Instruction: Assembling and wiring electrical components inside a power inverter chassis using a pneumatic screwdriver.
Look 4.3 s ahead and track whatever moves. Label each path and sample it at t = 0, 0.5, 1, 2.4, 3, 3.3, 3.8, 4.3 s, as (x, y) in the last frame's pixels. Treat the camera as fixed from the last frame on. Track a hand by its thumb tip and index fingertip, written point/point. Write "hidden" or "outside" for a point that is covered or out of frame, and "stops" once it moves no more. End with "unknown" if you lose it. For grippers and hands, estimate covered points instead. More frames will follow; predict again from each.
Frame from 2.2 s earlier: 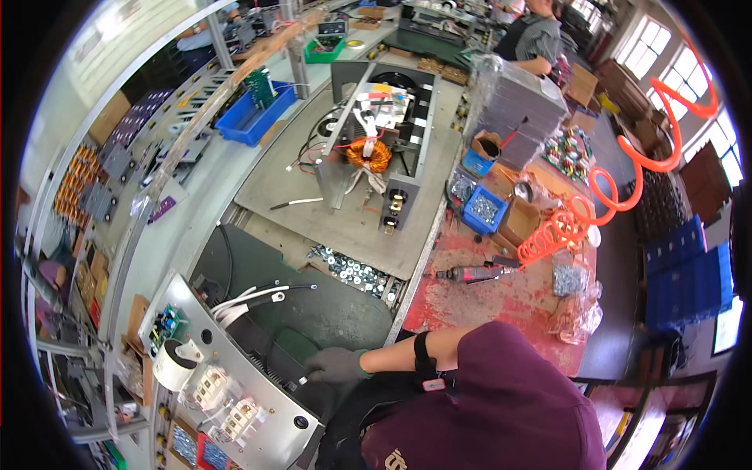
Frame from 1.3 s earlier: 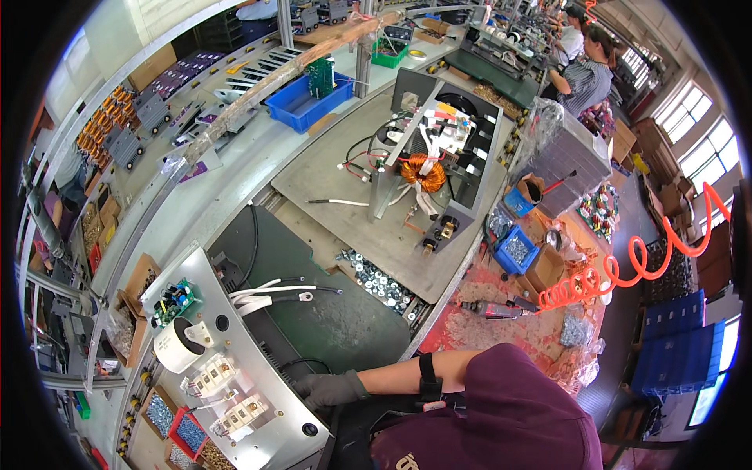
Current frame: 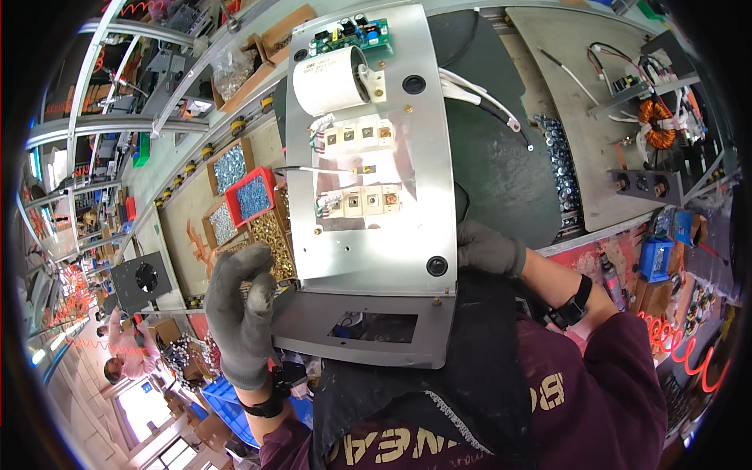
black cable with white connector: (464, 202) (464, 202) (462, 200) (457, 268) (456, 259) (432, 156) (395, 46) (377, 6)
left hand: (268, 280)/(263, 254) (283, 284)/(273, 254) (291, 284)/(284, 263) (322, 289)/(308, 262) (319, 283)/(307, 259) (316, 283)/(307, 257) (293, 279)/(301, 247) (336, 178)/(347, 174)
right hand: (439, 267)/(423, 257) (438, 264)/(417, 244) (439, 260)/(417, 246) (458, 268)/(441, 259) (458, 239)/(446, 221) (469, 264)/(453, 245) unknown

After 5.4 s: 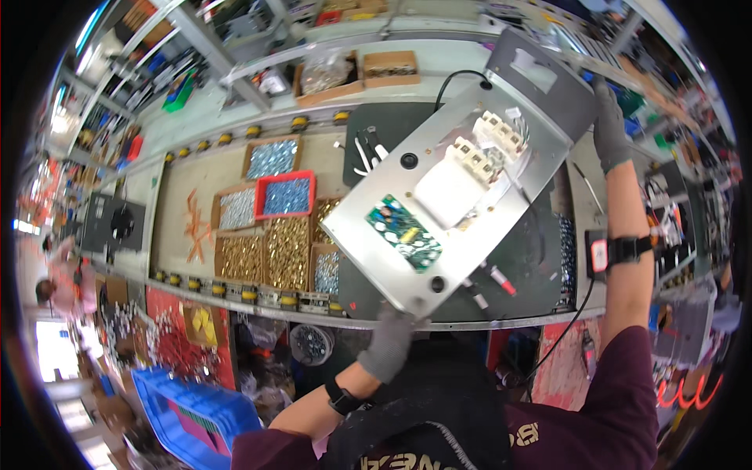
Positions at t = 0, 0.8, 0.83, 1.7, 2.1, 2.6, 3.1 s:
metal inverter chassis with circuit board and capacitor: (461, 182) (422, 194) (418, 192) (400, 197) (407, 219) (412, 211) (412, 211)
thick cable with ring lug: hidden hidden hidden (378, 251) (391, 306) (384, 307) hidden
left hand: (423, 306)/(421, 289) (359, 233)/(347, 210) (357, 229)/(344, 204) (375, 226)/(382, 231) (385, 259)/(395, 241) (372, 235)/(387, 219) (377, 249)/(397, 239)
right hand: (612, 90)/(592, 84) (492, 280)/(490, 254) (512, 262)/(497, 245) (474, 263)/(463, 259) (443, 295)/(434, 284) (385, 306)/(382, 292) (413, 278)/(407, 261)

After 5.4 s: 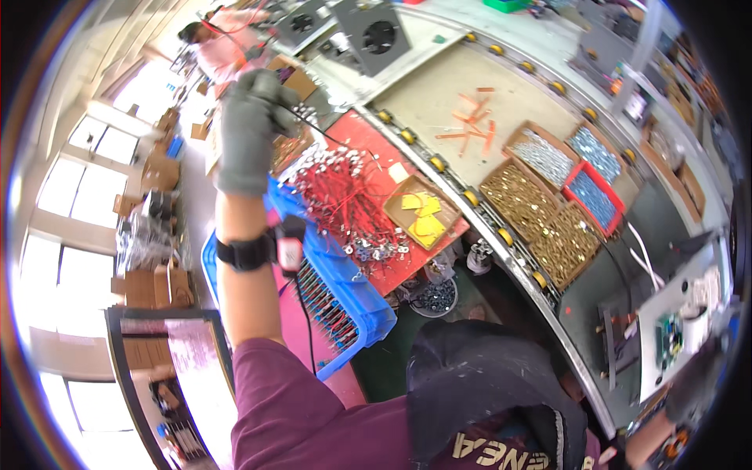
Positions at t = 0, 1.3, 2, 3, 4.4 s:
red and black lead wire with white connector: (329, 139) (603, 359) (564, 300) (560, 305) (609, 347)
left hand: (271, 71)/(283, 80) (605, 348)/(602, 351) (618, 338)/(615, 322) (615, 324)/(621, 310) (620, 339)/(627, 329)
right hand: (711, 357)/(720, 335) (613, 373)/(621, 358) (618, 362)/(625, 354) (617, 357)/(618, 351) (609, 348)/(616, 341)

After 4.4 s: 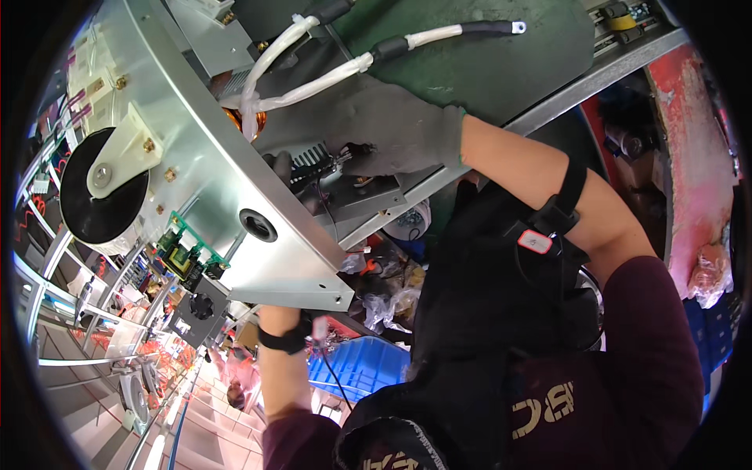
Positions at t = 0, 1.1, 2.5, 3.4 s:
thick cable with ring lug: (315, 174) (286, 160) stops
left hand: (311, 186)/(296, 163) (305, 206)/(304, 187) (321, 195)/(323, 176) (323, 198)/(321, 183)
right hand: (354, 161)/(340, 147) (360, 163)/(353, 150) stops

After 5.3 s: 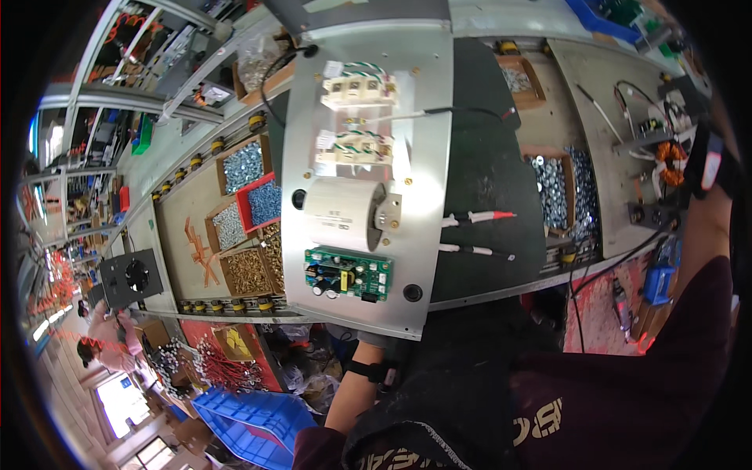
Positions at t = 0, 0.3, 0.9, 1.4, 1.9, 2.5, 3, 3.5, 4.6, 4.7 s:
red and black lead wire with white connector: hidden hidden hidden hidden hidden (274, 407) (355, 350) (417, 317) (460, 286) (462, 285)
silver pneumatic driver with long socket shaft: hidden (545, 128) (437, 175) (435, 174) (432, 163) outside hidden hidden hidden hidden
left hand: (389, 224)/(377, 219) (420, 269)/(411, 265) (412, 287)/(398, 284) (408, 293)/(394, 289) (405, 297)/(397, 290) (266, 391)/(282, 376) (318, 357)/(318, 350) (418, 294)/(418, 278) (399, 278)/(396, 257) (406, 278)/(402, 257)

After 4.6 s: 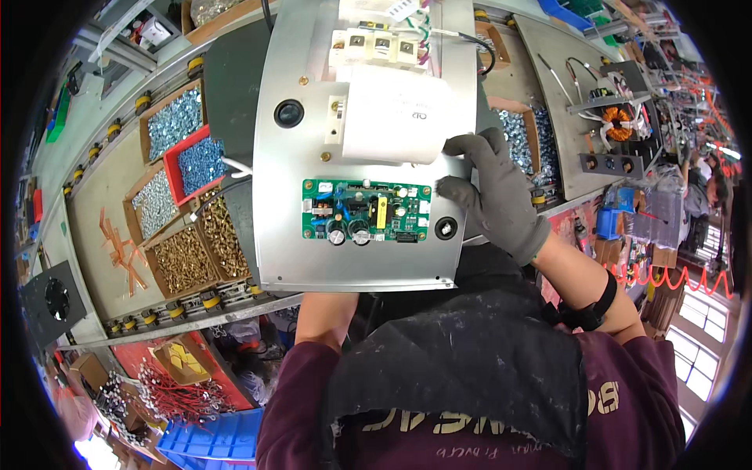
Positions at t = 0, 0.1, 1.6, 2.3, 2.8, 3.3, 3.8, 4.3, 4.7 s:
metal inverter chassis with circuit board and capacitor: (367, 135) (367, 135) (370, 128) (430, 101) stops
red and black lead wire with white connector: (447, 228) (447, 228) (299, 29) stops
red pneumatic screwdriver: hidden hidden hidden (575, 240) (553, 237) (569, 231) (675, 162) (675, 195) (671, 150)
left hand: (397, 218)/(392, 193) (404, 217)/(398, 192) (243, 278)/(251, 248) (203, 261)/(192, 261) (161, 284)/(161, 280) (119, 246)/(123, 223) (452, 78)/(470, 121) (337, 65)/(405, 107) (253, 5)/(370, 99)
right hand: (442, 188)/(453, 148) (443, 188)/(455, 148) (517, 45)/(508, 35) (590, 221)/(584, 215) (561, 240)/(567, 219) (594, 227)/(590, 228) unknown

